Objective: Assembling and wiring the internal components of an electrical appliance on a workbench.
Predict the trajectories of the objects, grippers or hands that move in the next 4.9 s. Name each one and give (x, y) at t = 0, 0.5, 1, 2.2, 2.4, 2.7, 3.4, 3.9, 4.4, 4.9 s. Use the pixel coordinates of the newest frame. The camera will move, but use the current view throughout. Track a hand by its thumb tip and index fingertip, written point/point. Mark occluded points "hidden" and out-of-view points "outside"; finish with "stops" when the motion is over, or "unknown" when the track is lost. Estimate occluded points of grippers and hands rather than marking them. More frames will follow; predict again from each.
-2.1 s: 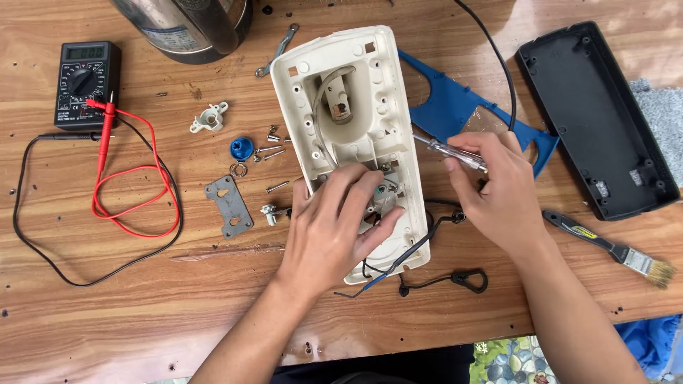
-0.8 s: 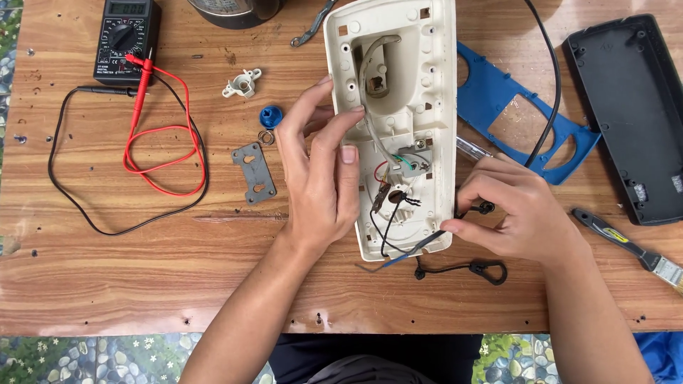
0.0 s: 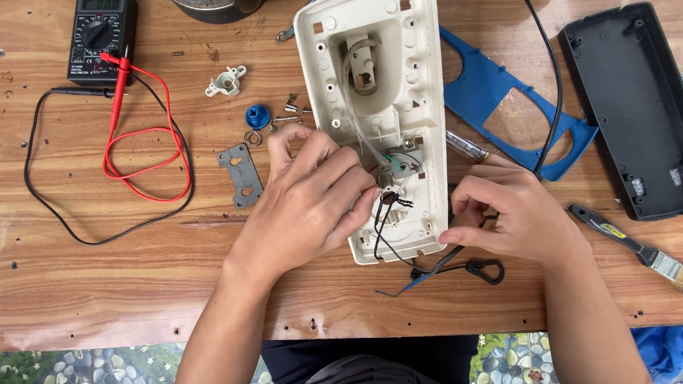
black knotted power cord: (489, 221) (471, 243) (467, 243) (492, 216) (492, 218) (495, 220) (533, 199) (489, 190) (487, 204) (487, 204)
left hand: (379, 184)/(359, 191) (364, 214)/(389, 188) (396, 204)/(388, 190) (356, 185)/(378, 186) (360, 186)/(378, 188) (362, 182)/(379, 185) (346, 187)/(380, 163) stops
right hand: (437, 240)/(465, 217) (436, 232)/(461, 216) (434, 230)/(469, 216) (440, 252)/(474, 226) (439, 258)/(471, 232) (441, 262)/(476, 233) (573, 143)/(565, 166) (488, 147)/(493, 145) (523, 150)/(501, 159) (575, 133)/(559, 142)

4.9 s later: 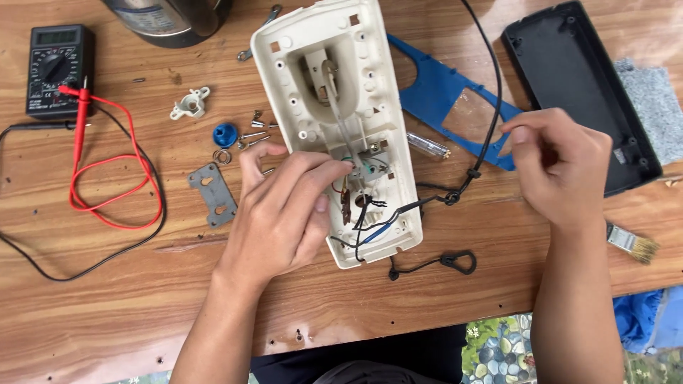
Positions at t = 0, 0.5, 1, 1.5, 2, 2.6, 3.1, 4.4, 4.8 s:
cream plastic appliance housing: (341, 130) (341, 135) (343, 136) (344, 142) (344, 142) (344, 142) (345, 154) (340, 162) (340, 162)
black knotted power cord: (452, 197) (454, 197) (449, 195) (456, 183) (494, 150) (464, 104) (336, 35) (333, 64) (322, 45)
left hand: (313, 193)/(344, 170) (312, 193)/(345, 171) (310, 194)/(346, 171) (329, 202)/(333, 160) (332, 218)/(313, 138) (242, 165)/(226, 126) (297, 152)/(261, 94) outside outside
right hand: (519, 124)/(508, 134) (472, 201)/(463, 189) (459, 200)/(461, 195) (465, 186)/(465, 176) (509, 141)/(511, 137) (497, 62)/(494, 60) outside outside outside

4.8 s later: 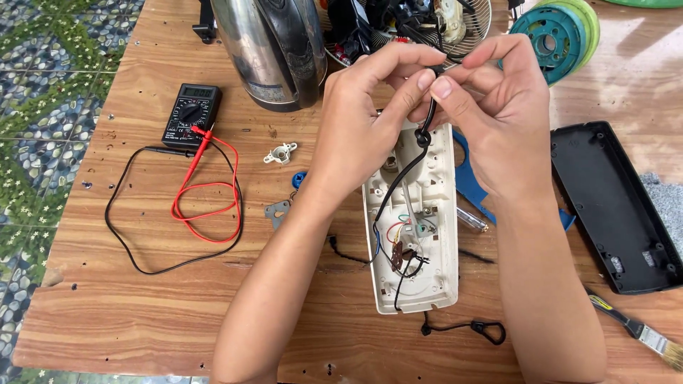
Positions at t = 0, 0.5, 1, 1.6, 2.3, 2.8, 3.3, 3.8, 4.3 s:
cream plastic appliance housing: (411, 215) (411, 215) (411, 215) (411, 215) (411, 205) stops
black knotted power cord: (423, 138) (426, 106) (422, 99) (404, 119) (404, 132) (410, 133) stops
left hand: (430, 71)/(441, 66) (422, 43)/(436, 36) (413, 59)/(409, 46) (404, 91)/(410, 87) (401, 104)/(405, 103) (413, 103)/(410, 103) (404, 101)/(405, 106) (407, 100)/(405, 103) (410, 100)/(410, 103)
right hand: (435, 84)/(467, 70) (430, 88)/(429, 90) (430, 81)/(425, 82) (428, 99)/(411, 101) (427, 114)/(419, 105) (424, 109)/(424, 116) stops

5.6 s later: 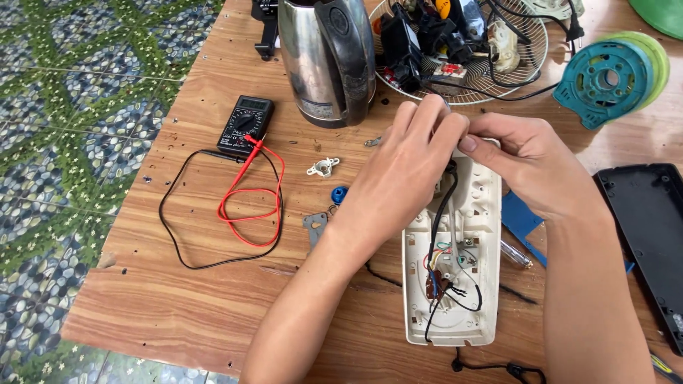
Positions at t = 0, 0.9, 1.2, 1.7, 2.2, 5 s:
left hand: (425, 152)/(449, 145) (437, 155)/(450, 146) (440, 152)/(450, 146) (417, 156)/(453, 144) (409, 159)/(453, 146) (408, 157)/(452, 142)
right hand: (461, 144)/(445, 134) (466, 138)/(457, 142) (462, 138)/(459, 147) (542, 343)/(488, 348) outside unknown

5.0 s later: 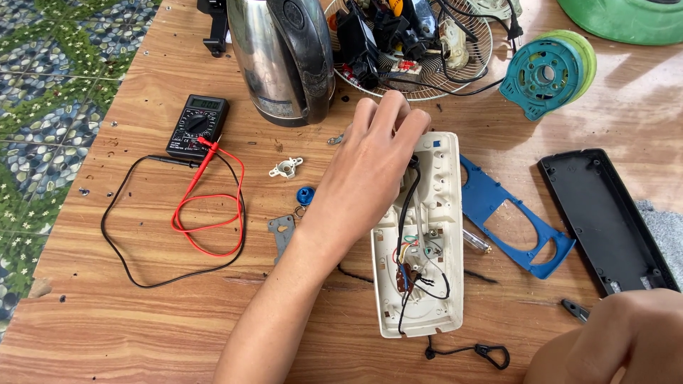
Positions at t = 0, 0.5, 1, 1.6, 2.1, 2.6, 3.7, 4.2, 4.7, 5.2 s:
left hand: (372, 154)/(414, 137) (393, 147)/(418, 138) (426, 130)/(416, 134) (421, 132)/(422, 130) (419, 135)/(413, 139) (418, 133)/(411, 142) (422, 135)/(411, 154) (420, 133)/(403, 150) stops

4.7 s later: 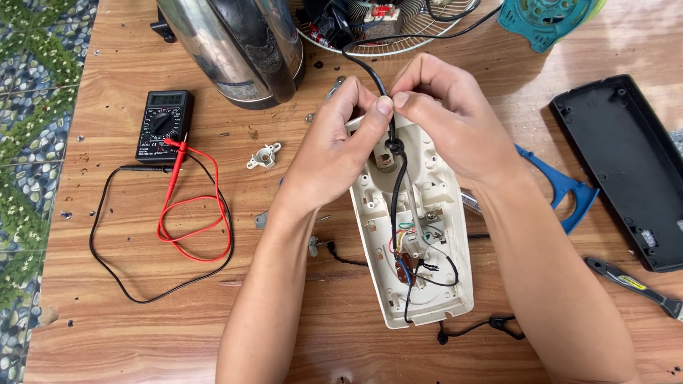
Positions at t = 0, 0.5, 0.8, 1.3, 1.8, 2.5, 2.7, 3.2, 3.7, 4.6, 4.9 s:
cream plastic appliance housing: (408, 219) (410, 216) (410, 215) (412, 216) (411, 216) (413, 226) (416, 238) (413, 238) (415, 240) (405, 231) (408, 229)
left hand: (388, 101)/(372, 122) (389, 102)/(373, 122) (392, 100)/(377, 127) (391, 102)/(367, 127) (375, 99)/(363, 128) (384, 102)/(376, 130) (390, 106)/(381, 129) (385, 110)/(377, 134) (383, 107)/(370, 130) (383, 101)/(372, 131) (368, 97)/(350, 131)
right hand: (394, 97)/(399, 103) (412, 89)/(399, 104) (411, 71)/(404, 103) (411, 58)/(405, 104) (417, 53)/(405, 106) (399, 100)/(403, 101) (406, 102)/(404, 105) (408, 101)/(404, 102) (404, 98)/(410, 107) (414, 88)/(406, 111) (413, 95)/(405, 118)

